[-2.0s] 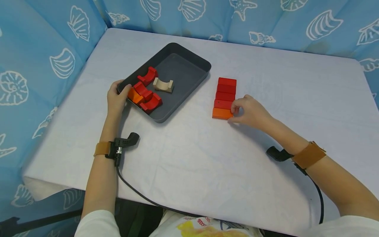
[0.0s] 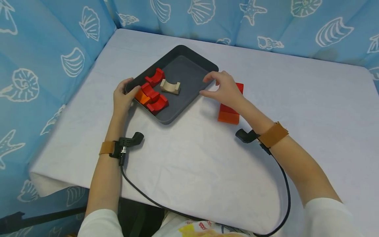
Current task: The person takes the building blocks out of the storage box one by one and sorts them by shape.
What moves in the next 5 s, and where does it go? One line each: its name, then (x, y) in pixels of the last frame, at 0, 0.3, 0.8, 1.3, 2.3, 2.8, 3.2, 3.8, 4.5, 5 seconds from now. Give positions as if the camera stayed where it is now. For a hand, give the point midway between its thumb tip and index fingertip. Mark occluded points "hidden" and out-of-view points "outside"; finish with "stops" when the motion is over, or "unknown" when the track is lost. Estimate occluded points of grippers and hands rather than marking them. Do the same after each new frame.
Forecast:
natural wood arch block: (170, 88) (170, 88) (170, 88) (170, 88) (170, 87) (170, 88) (172, 89) (175, 87) (185, 84) (197, 81)
right hand: (205, 89) (200, 89) (190, 88) (182, 87) (180, 88) (181, 88) (182, 88) (186, 87) (197, 84) (208, 81)

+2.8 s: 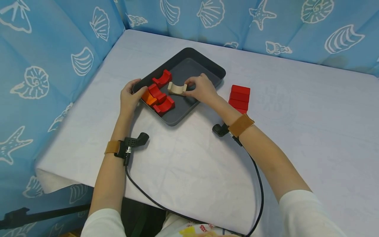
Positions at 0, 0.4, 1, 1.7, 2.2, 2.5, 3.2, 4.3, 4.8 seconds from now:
natural wood arch block: (177, 90) (179, 90) (182, 89) (193, 86) (205, 84) (215, 83) (237, 82) (259, 88) (262, 91)
right hand: (187, 90) (189, 90) (193, 89) (204, 86) (216, 84) (226, 83) (247, 82) (267, 88) (270, 90)

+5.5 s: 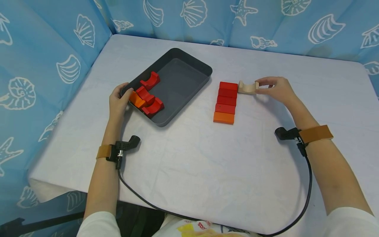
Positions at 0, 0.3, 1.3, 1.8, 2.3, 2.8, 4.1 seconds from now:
right hand: (256, 86) (256, 86) (255, 86) (254, 85) (249, 83) (240, 80) (206, 81)

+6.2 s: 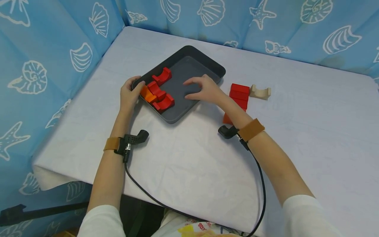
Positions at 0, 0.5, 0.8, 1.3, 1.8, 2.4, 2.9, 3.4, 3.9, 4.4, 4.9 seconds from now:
red arch block: (164, 103) (164, 103) (164, 103) (164, 104) (164, 105) (164, 105) (166, 103) (171, 100) (177, 99) (182, 97) (187, 94)
right hand: (188, 92) (177, 95) (172, 97) (172, 99) (174, 102) (174, 102) (177, 101) (182, 98) (188, 96) (193, 95) (199, 91)

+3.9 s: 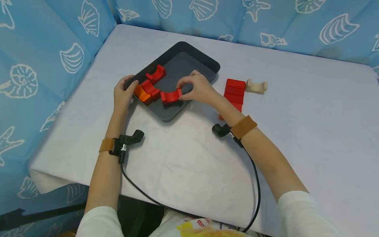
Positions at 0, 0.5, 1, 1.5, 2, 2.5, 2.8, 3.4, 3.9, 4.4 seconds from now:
red arch block: (171, 97) (177, 95) (182, 91) (185, 88) (193, 86) (201, 86) (209, 85) (224, 86) (240, 86) (253, 89)
right hand: (182, 94) (187, 92) (192, 88) (196, 85) (203, 85) (212, 83) (219, 83) (235, 83) (249, 85) (260, 88)

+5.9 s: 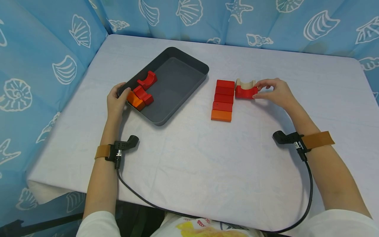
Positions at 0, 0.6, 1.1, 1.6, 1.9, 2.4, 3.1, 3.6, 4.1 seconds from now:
right hand: (254, 91) (253, 91) (253, 91) (255, 92) (252, 87) (252, 90) (251, 89) (249, 88) (245, 84)

